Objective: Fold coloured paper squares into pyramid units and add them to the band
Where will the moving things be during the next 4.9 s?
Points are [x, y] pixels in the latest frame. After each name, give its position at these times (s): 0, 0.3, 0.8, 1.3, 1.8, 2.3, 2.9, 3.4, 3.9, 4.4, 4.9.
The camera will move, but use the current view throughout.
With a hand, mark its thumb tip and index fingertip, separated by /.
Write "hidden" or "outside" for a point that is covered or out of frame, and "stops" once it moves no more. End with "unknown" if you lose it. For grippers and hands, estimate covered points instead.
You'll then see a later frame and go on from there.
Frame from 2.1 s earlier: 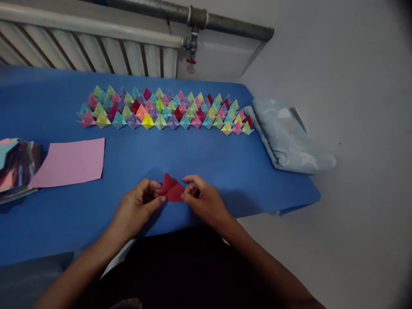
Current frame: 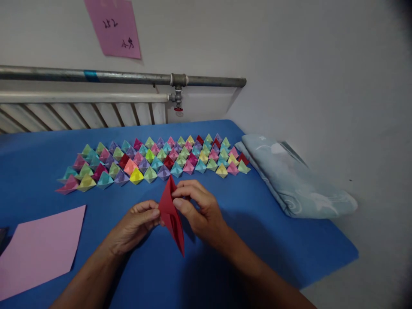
red origami paper: [171, 212] [169, 214] [172, 210] [172, 207] [176, 207] [174, 209] [170, 211] [162, 221] [163, 224] [161, 221] [167, 226]
left hand: [162, 209]/[159, 215] [160, 211]/[159, 213] [159, 211]/[159, 214] [160, 208]/[159, 212] [165, 210]/[164, 211] [166, 207]/[164, 212] [161, 201]/[160, 207] [160, 205]/[152, 210] [159, 208]/[153, 208] [155, 205]/[149, 202] [163, 209]/[162, 209]
right hand: [175, 199]/[170, 200] [174, 200]/[171, 200] [179, 198]/[175, 191] [184, 198]/[176, 199] [178, 212]/[173, 216] [171, 214]/[169, 211] [173, 209]/[163, 211] [167, 219]/[160, 225] [166, 217]/[156, 220] [181, 199]/[176, 202] [165, 215]/[167, 198]

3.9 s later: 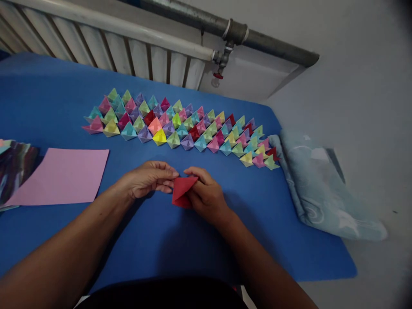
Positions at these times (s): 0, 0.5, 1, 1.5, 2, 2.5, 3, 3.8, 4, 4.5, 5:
red origami paper: [183, 190] [182, 187] [188, 193] [185, 181] [183, 181] [180, 178] [179, 182] [177, 215] stops
left hand: [183, 174]/[175, 173] [179, 171]/[172, 166] [190, 177]/[185, 176] [187, 166]/[179, 174] [185, 171]/[180, 172] [179, 160]/[173, 168] [181, 167]/[169, 176] [167, 218]/[176, 215] [168, 220]/[173, 222] [171, 228]/[172, 219] [171, 225]/[171, 219]
right hand: [188, 185]/[178, 185] [209, 173]/[202, 174] [189, 183]/[192, 167] [179, 187]/[184, 175] [180, 181]/[181, 177] [182, 185]/[184, 182] [186, 190]/[192, 163] [196, 225]/[183, 218] [192, 220]/[177, 214] [189, 223]/[180, 212] [187, 220]/[181, 212]

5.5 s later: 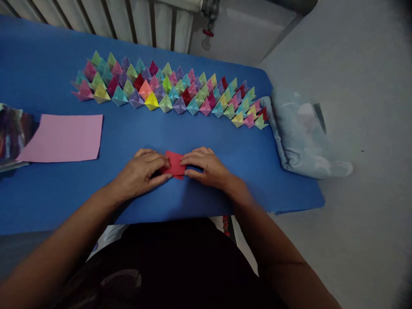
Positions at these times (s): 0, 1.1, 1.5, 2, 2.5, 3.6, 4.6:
left hand: [172, 175]/[169, 169] [174, 173]/[171, 170] [171, 170]/[172, 169] [166, 167]/[165, 168] [165, 164]/[162, 167] [165, 166]/[176, 162] [154, 177]/[168, 170]
right hand: [183, 172]/[177, 166] [185, 164]/[177, 163] [185, 163]/[178, 162] [187, 158]/[182, 160] [184, 155]/[185, 160] [185, 155]/[189, 157] [181, 172]/[171, 166]

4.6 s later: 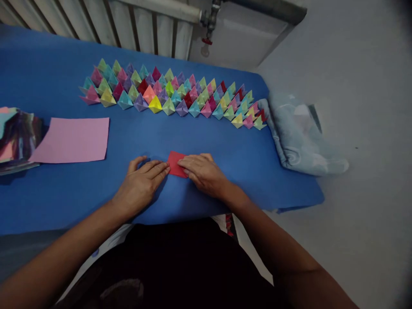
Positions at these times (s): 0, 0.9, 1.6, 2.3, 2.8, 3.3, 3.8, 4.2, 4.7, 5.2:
left hand: [160, 175]/[173, 170] [172, 170]/[169, 171] [171, 167]/[170, 168] [171, 164]/[165, 167] [170, 167]/[177, 163] [168, 169]/[178, 168] [174, 161]/[179, 154] [173, 164]/[164, 160] [181, 170]/[169, 162] [178, 170]/[173, 172]
right hand: [186, 171]/[176, 166] [182, 170]/[179, 167] [180, 163]/[177, 164] [178, 160]/[180, 164] [178, 160]/[170, 155] [180, 161]/[172, 152] [201, 171]/[194, 163] [200, 171]/[197, 162] [174, 165]/[181, 157] [177, 170]/[178, 162]

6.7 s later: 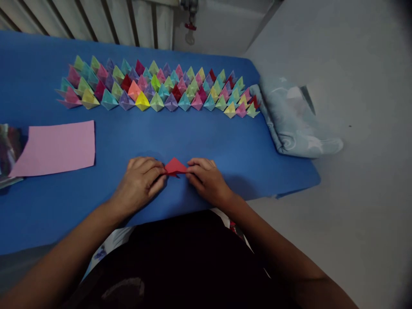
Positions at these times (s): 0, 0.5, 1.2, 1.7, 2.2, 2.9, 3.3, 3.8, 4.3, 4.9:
left hand: [166, 175]/[168, 175] [165, 168]/[160, 172] [165, 166]/[159, 172] [169, 173]/[173, 171] [167, 177]/[173, 174] [160, 185]/[174, 175] [155, 186]/[163, 175] [169, 184]/[176, 174] [175, 175]/[176, 175] [174, 171]/[173, 170]
right hand: [187, 173]/[183, 174] [185, 168]/[188, 173] [187, 166]/[188, 172] [186, 165]/[187, 171] [175, 183]/[168, 171] [173, 182]/[169, 166] [172, 184]/[169, 166] [178, 183]/[174, 163] [199, 178]/[194, 171] [204, 174]/[199, 170]

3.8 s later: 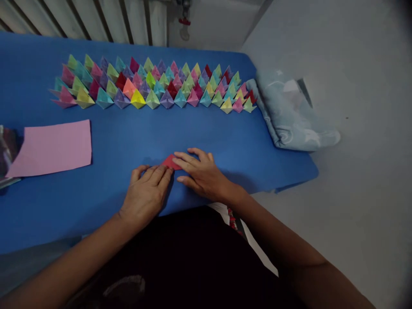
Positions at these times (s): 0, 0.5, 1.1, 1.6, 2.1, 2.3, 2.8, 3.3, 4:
red origami paper: [172, 163] [174, 163] [175, 164] [178, 159] [162, 124] [159, 123] [159, 125] [156, 117] [156, 125]
left hand: [166, 180]/[173, 170] [171, 172]/[173, 172] [171, 168]/[170, 167] [171, 164]/[172, 165] [162, 130]/[163, 133] [159, 127]/[159, 131] [156, 125]/[154, 121] [146, 119]/[149, 115] [158, 119]/[149, 115]
right hand: [175, 179]/[170, 160] [196, 174]/[191, 167] [201, 169]/[196, 166] [201, 169]/[197, 166] [166, 131]/[169, 126] [160, 125]/[161, 122] [165, 123]/[156, 117] [167, 118]/[157, 116] [158, 116]/[160, 115]

